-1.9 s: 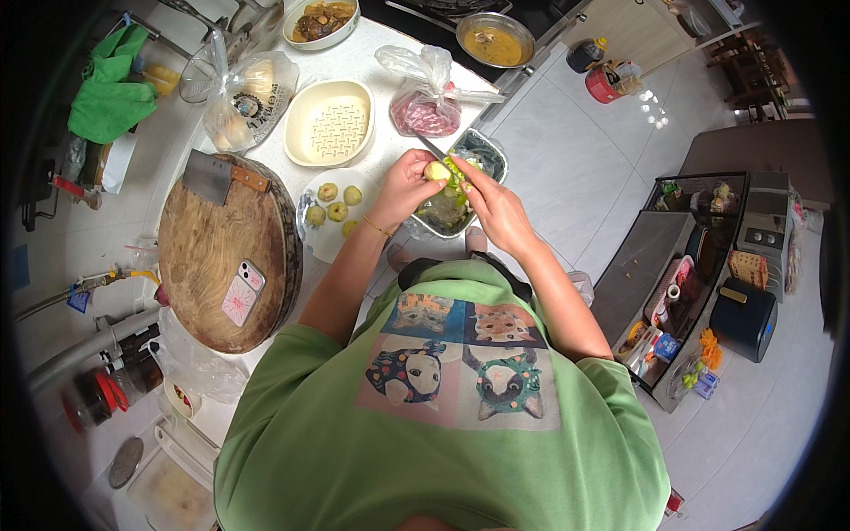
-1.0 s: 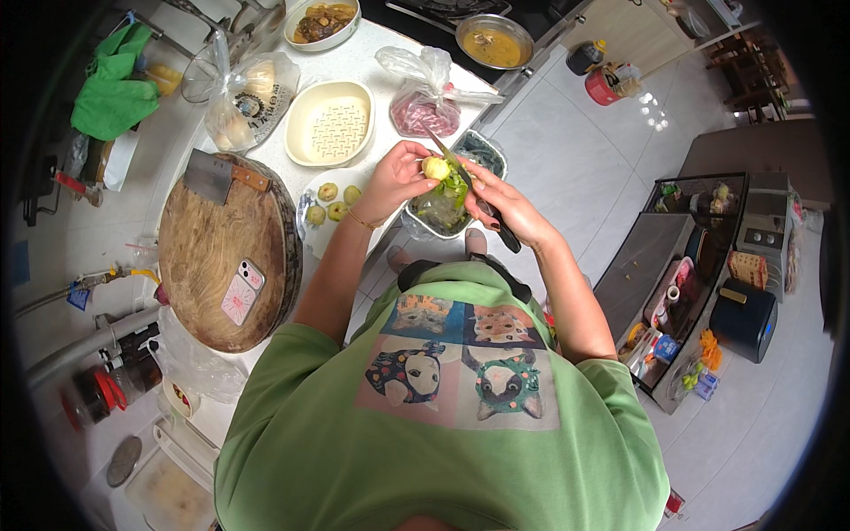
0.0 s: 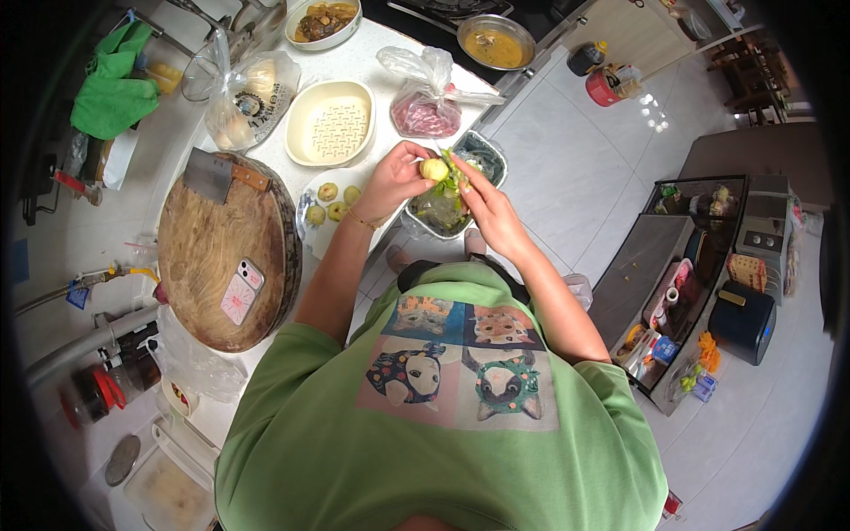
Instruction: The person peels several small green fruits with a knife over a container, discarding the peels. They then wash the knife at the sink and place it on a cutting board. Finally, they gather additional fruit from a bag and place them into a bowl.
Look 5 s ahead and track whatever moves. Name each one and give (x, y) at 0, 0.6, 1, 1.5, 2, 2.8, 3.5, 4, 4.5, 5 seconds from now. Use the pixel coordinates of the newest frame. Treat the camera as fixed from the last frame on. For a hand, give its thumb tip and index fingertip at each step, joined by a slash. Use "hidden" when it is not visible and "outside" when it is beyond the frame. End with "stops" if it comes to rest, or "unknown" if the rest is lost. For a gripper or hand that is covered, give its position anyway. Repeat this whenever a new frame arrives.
black-handled knife: (458, 175) (443, 170) (443, 172) (446, 171) (483, 173) (438, 169) (454, 170) (446, 167) (450, 156) (470, 160)
left hand: (430, 182)/(429, 157) (414, 159)/(417, 152) (422, 163)/(423, 153) (425, 162)/(425, 151) (418, 165)/(420, 155) (422, 164)/(419, 153) (426, 164)/(421, 149) (425, 162)/(420, 145) (430, 167)/(428, 148) (425, 170)/(436, 152)
right hand: (464, 184)/(455, 157) (463, 198)/(459, 163) (463, 199)/(457, 163) (465, 195)/(469, 158) (475, 169)/(459, 170) (458, 193)/(450, 160) (458, 181)/(454, 156) (461, 184)/(456, 150) (466, 181)/(461, 152) (474, 177)/(474, 153)

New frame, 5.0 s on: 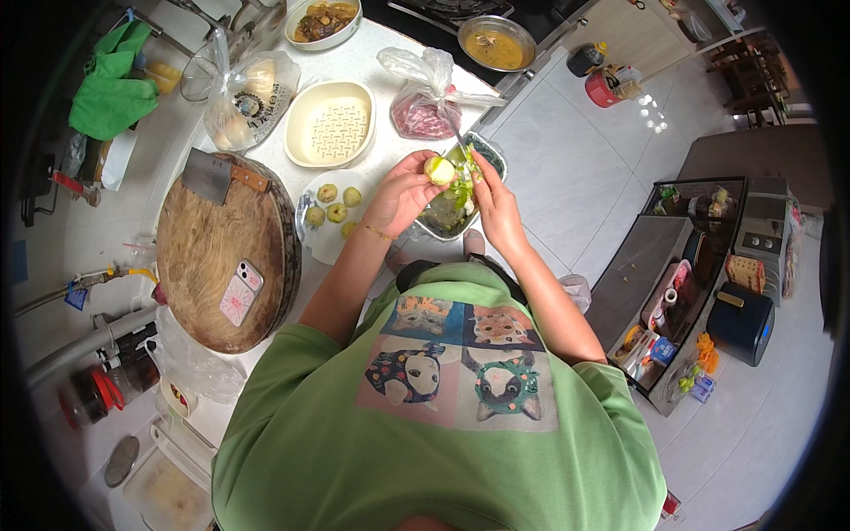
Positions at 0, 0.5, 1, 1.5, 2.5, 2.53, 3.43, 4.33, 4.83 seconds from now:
black-handled knife: (470, 162) (448, 171) (445, 168) (466, 174) (443, 173) (443, 173) (452, 175) (438, 171) (470, 153)
bunch of green peels: (462, 186) (452, 182) (453, 179) (459, 183) (453, 182) (453, 182) (460, 187) (447, 176) (464, 184)
left hand: (425, 172)/(436, 154) (428, 166)/(432, 150) (432, 175)/(434, 156) (427, 175)/(430, 153) (435, 185)/(437, 152) (435, 186)/(437, 152) (434, 182)/(436, 148) (439, 181)/(445, 156) (441, 183)/(449, 156)
right hand: (475, 179)/(474, 155) (469, 192)/(461, 157) (466, 191)/(456, 159) (474, 184)/(465, 158) (471, 200)/(458, 170) (470, 199)/(457, 169) (465, 197)/(457, 174) (459, 198)/(455, 163) (479, 177)/(477, 150)

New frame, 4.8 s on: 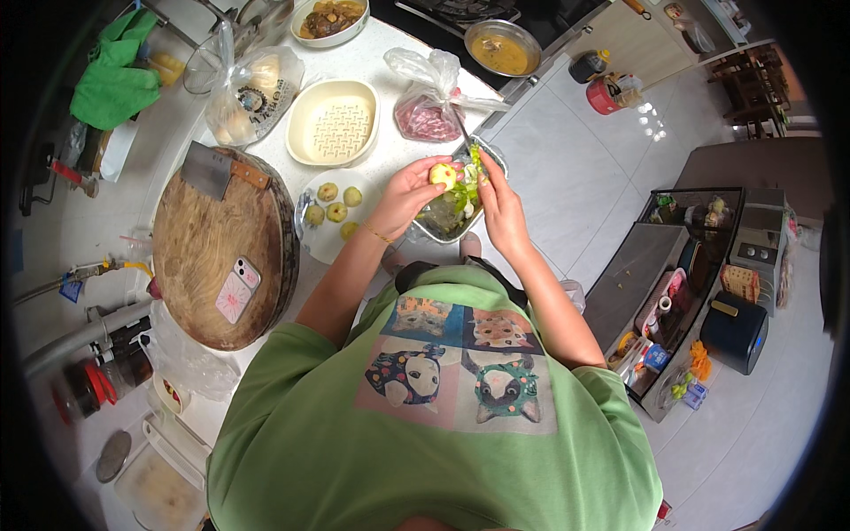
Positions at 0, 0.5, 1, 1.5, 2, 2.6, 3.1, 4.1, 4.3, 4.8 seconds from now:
black-handled knife: (473, 157) (484, 206) (462, 180) (481, 188) (467, 210) (430, 226) (412, 236) (317, 504) (315, 486) (309, 476)
small green fruit: (442, 175) (356, 227) (330, 237) (330, 237) (330, 237) (330, 237) (330, 237) hidden hidden hidden
bunch of green peels: (466, 187) (457, 187) (455, 187) (450, 187) (464, 180) (458, 189) (448, 193) hidden hidden hidden
black faucet lever: hidden hidden hidden hidden hidden hidden hidden (226, 500) (226, 500) (218, 475)
left hand: (444, 186)/(452, 159) (359, 232)/(359, 214) (340, 244)/(319, 231) (393, 247)/(378, 224) (457, 236)/(467, 248) (428, 263)/(436, 274) (415, 282)/(433, 289) (318, 507)/(309, 499) (317, 489)/(308, 483) (313, 479)/(301, 475)
right hand: (481, 181)/(481, 154) (475, 194)/(470, 192) (475, 198)/(481, 194) (468, 187)/(458, 178) (466, 187)/(460, 181) (465, 191)/(465, 176) (471, 185)/(472, 172) (246, 462)/(243, 459) (240, 478)/(231, 471) (224, 471)/(217, 460)

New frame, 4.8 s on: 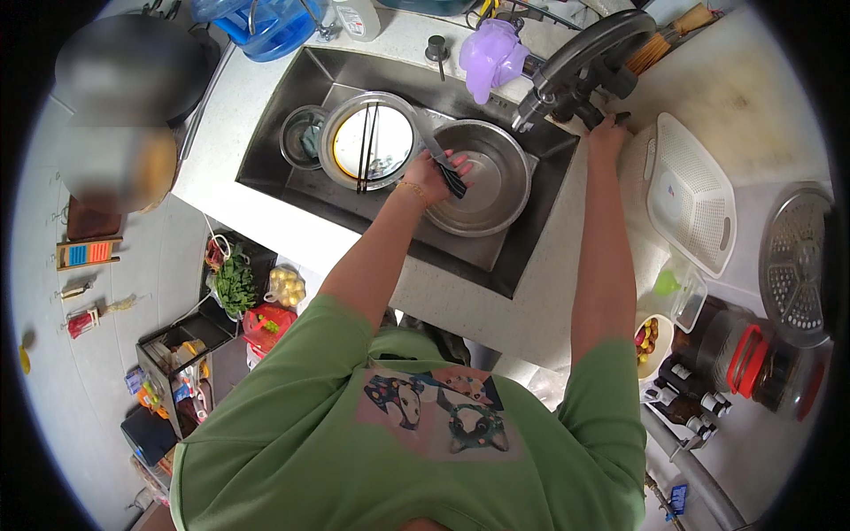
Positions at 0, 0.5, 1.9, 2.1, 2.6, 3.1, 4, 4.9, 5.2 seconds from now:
black-handled knife: (437, 154) (467, 163) (466, 159) (459, 157) (468, 150) (475, 162) (490, 166) (483, 176) (475, 171)
left hand: (428, 149)/(451, 151) (463, 160)/(479, 159) (460, 146)/(477, 150) (456, 149)/(474, 147) (466, 144)/(476, 148) (474, 159)/(480, 160) (440, 142)/(464, 145) (467, 145)/(486, 150) (468, 144)/(480, 145)
right hand: (604, 111)/(615, 119) (495, 141)/(482, 139) (485, 174)/(485, 171) (498, 138)/(485, 131) (489, 172)/(493, 161) (486, 140)/(481, 136) (511, 179)/(510, 180) (509, 162)/(505, 161) (484, 137)/(476, 134)

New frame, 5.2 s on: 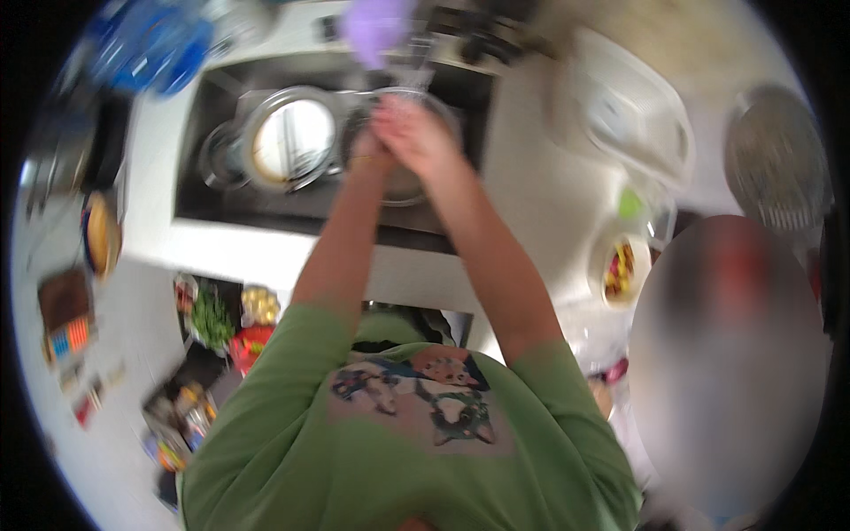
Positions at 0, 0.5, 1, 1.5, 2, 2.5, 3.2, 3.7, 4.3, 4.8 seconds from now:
black-handled knife: (400, 138) (381, 135) (410, 116) (402, 138) (400, 172) (415, 156) (609, 120) (623, 101) (607, 129) (607, 129)
left hand: (383, 113)/(395, 110) (379, 108)/(385, 110) (393, 104)/(410, 95) (395, 132)/(416, 129) (393, 161)/(416, 164) (325, 169)/(331, 173) (344, 226)/(328, 193) (367, 234)/(369, 215) (263, 315)/(252, 305) (277, 379)/(273, 376)
right hand: (395, 101)/(387, 101) (415, 139)/(410, 135) (462, 126)/(456, 118) (508, 53)/(538, 42) (408, 181)/(413, 176) (433, 191)/(437, 173) (611, 132)/(623, 124) (624, 119)/(632, 119) (571, 158)/(594, 127) (611, 279)/(603, 277)

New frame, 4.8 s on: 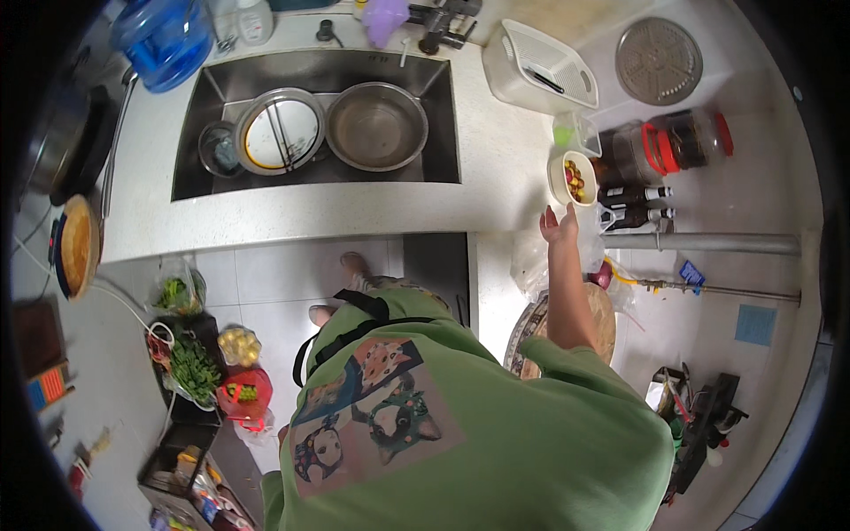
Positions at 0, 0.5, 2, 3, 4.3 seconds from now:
cream bowl of small fruits: (575, 179) (583, 181) (272, 417) (290, 368) (280, 376)
left hand: (279, 412)/(274, 412) (260, 367)/(252, 362) (302, 404)/(300, 406) (303, 376)/(298, 379) (238, 347)/(235, 348)
right hand: (569, 199)/(561, 205) (559, 186)/(558, 185) (256, 394)/(251, 387) (234, 333)/(234, 342) (230, 334)/(226, 337)

